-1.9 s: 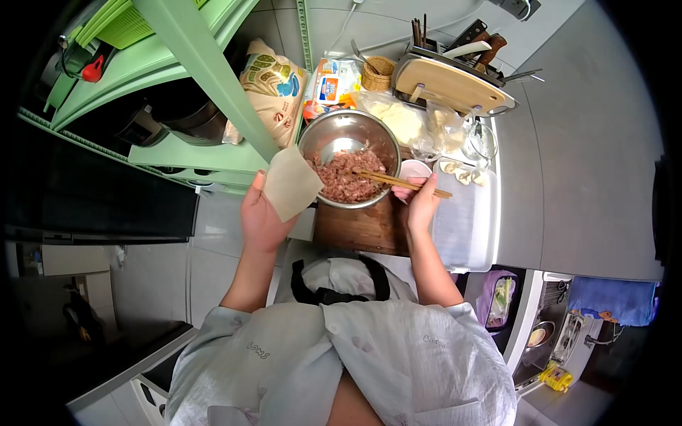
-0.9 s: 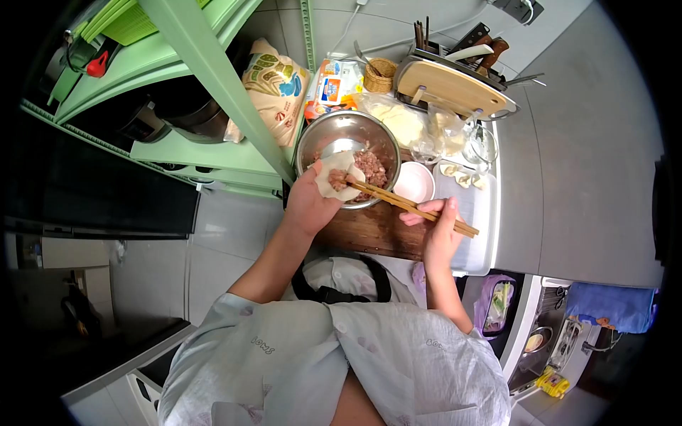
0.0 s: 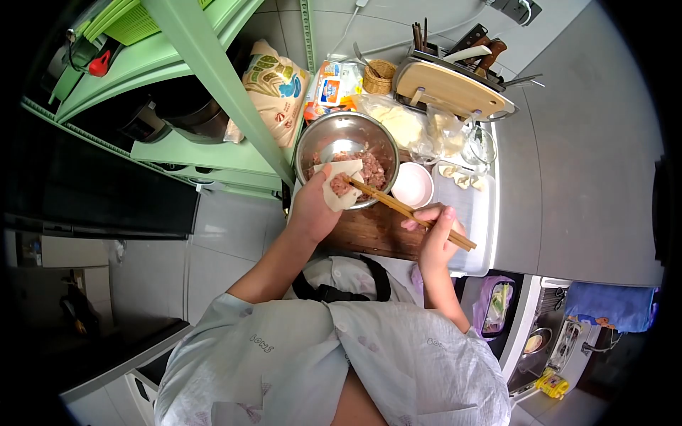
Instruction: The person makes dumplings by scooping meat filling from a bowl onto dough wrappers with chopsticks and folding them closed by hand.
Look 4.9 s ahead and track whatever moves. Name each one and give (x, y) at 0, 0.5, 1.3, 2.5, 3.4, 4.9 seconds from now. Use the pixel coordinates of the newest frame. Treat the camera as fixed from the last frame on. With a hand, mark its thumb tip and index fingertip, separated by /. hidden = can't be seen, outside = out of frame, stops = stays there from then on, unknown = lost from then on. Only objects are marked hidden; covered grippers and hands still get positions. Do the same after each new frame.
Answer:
pair of wooden chopsticks: (409, 212) (406, 207) (426, 188) (408, 206) (378, 210) (378, 210)
square dough wrapper: (341, 184) (338, 188) (330, 191) (333, 190) (328, 193) (341, 198)
left hand: (329, 167)/(345, 159) (323, 170)/(346, 162) (312, 171)/(336, 164) (313, 167)/(342, 161) (304, 166)/(339, 162) (322, 171)/(355, 170)
right hand: (450, 209)/(420, 217) (455, 206)/(427, 209) (458, 182)/(432, 187) (465, 205)/(434, 215) (393, 218)/(395, 185) (408, 194)/(415, 197)

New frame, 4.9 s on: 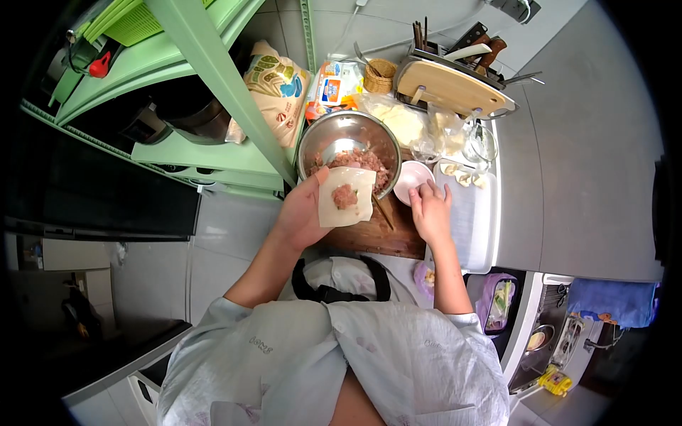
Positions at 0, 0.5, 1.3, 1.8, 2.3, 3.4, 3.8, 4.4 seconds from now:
square dough wrapper: (345, 197) (348, 193) (354, 188) (349, 179) (352, 185) (378, 215) (376, 222) (373, 224)
left hand: (325, 170)/(358, 169) (326, 167)/(360, 162) (332, 166)/(363, 159) (322, 156)/(360, 148) (328, 161)/(361, 154) (389, 243)/(403, 220) (387, 239)/(397, 233) (383, 237)/(389, 213)
right hand: (411, 193)/(418, 195) (351, 255)/(361, 236) (402, 227)/(412, 215) (414, 203)/(426, 196) (415, 201)/(422, 192) (390, 215)/(393, 208) (381, 218)/(383, 210) (389, 222)/(390, 215)

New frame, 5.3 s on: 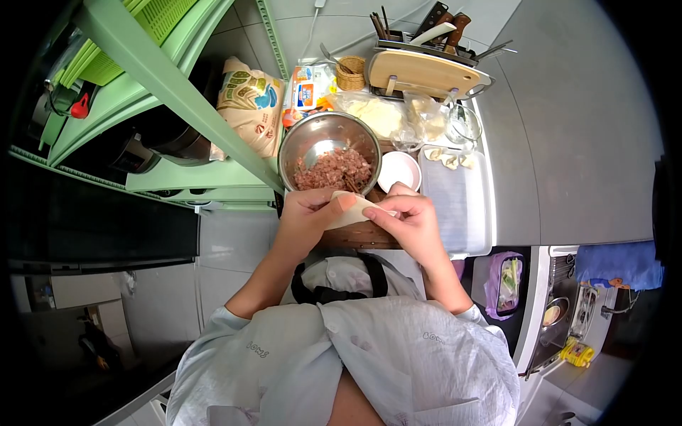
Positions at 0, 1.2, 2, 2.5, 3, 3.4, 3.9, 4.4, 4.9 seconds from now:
square dough wrapper: (354, 211) (360, 208) (367, 206) (361, 211) (367, 212) (365, 206) (366, 199) (365, 181) (359, 180)
left hand: (346, 200)/(354, 201) (361, 221)/(364, 215) (350, 223)/(353, 225) (358, 218)/(363, 193) (362, 217)/(365, 212) (353, 207)/(358, 200) (355, 207)/(357, 197) (349, 190)/(351, 180) (347, 191)/(350, 183)
right hand: (369, 218)/(370, 211) (365, 207)/(364, 199) (380, 194)/(382, 197) (374, 210)/(373, 205) (370, 204)/(368, 195) (364, 205)/(362, 194) (389, 204)/(385, 192) (374, 190)/(376, 179) (367, 190)/(361, 181)

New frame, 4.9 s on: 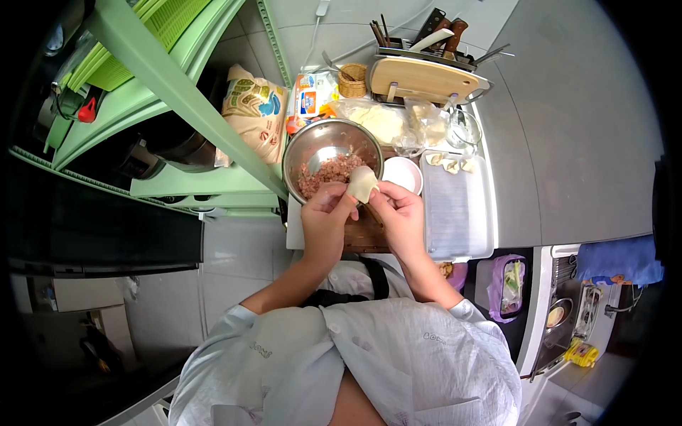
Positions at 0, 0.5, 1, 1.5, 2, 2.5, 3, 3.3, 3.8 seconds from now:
square dough wrapper: (362, 184) (372, 193) (450, 184) (479, 183) stops
square dough wrapper: hidden hidden hidden hidden hidden hidden (353, 120) (336, 136) (298, 163)
square dough wrapper: hidden hidden hidden hidden hidden hidden (355, 118) (342, 131) (319, 145)
left hand: (351, 195)/(353, 188) (362, 193)/(364, 180) (357, 189)/(365, 183) (318, 189)/(325, 185) (301, 192)/(306, 189) (282, 194)/(287, 188) (317, 142)/(346, 148) (310, 125)/(349, 122) (282, 137)/(314, 128)
right hand: (370, 194)/(364, 186) (380, 198)/(373, 198) (458, 187)/(456, 194) (476, 181)/(474, 186) (390, 129)/(389, 124) (383, 125)/(388, 120) (363, 130)/(363, 122) (334, 162)/(335, 147) (341, 138)/(338, 139)

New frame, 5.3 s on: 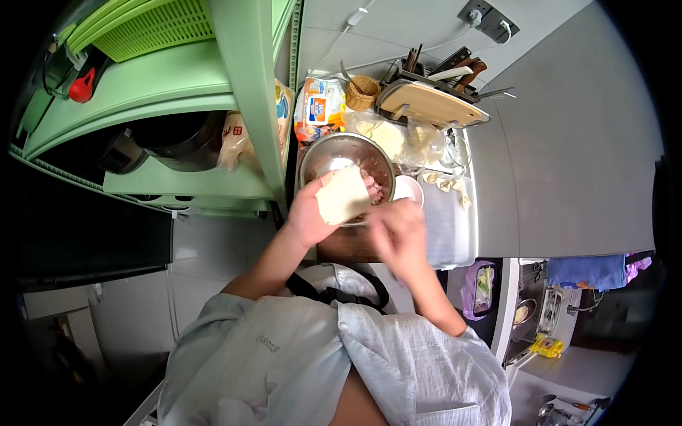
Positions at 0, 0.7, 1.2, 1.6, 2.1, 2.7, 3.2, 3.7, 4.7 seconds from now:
pair of wooden chopsticks: hidden (390, 205) (403, 205) (393, 206) (404, 205) (387, 229) (394, 203) (388, 199) (406, 205)
square dough wrapper: (343, 195) (303, 210) (310, 201) (313, 206) (323, 205) (332, 193) (317, 192) (317, 195) (326, 199)
left hand: (327, 168)/(363, 169) (284, 191)/(304, 190) (294, 180)/(319, 176) (296, 186)/(321, 185) (309, 186)/(331, 185) (318, 177)/(336, 173) (301, 178)/(321, 172) (302, 180)/(320, 175) (312, 184)/(330, 180)
right hand: (374, 221)/(374, 215) (405, 194)/(396, 207) (414, 197)/(403, 206) (415, 200)/(397, 205) (436, 210)/(419, 209) (406, 230)/(396, 236) (414, 196)/(399, 206) (410, 193)/(391, 199) (433, 202)/(417, 205)

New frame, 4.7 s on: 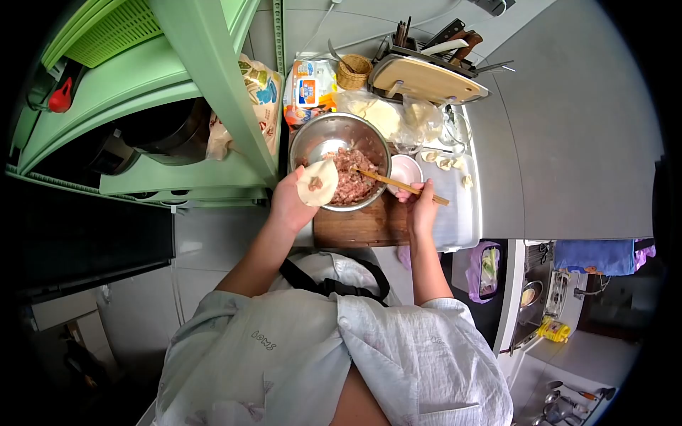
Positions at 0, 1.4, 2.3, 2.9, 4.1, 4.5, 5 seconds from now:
pair of wooden chopsticks: (403, 185) (392, 206) (387, 211) (409, 198) hidden hidden (385, 207)
square dough wrapper: (317, 183) (319, 184) (320, 189) (322, 184) (388, 216) (390, 210) (375, 196)
left hand: (301, 168)/(320, 163) (301, 165)/(325, 158) (304, 169)/(329, 164) (302, 162)/(331, 159) (371, 191)/(389, 176) (381, 181)/(403, 174) (355, 172)/(381, 165)
right hand: (432, 181)/(415, 185) (442, 204)/(413, 215) (431, 207)/(407, 221) (454, 205)/(427, 211) (408, 191)/(411, 186) (402, 221)/(407, 204) (403, 193)/(409, 190)

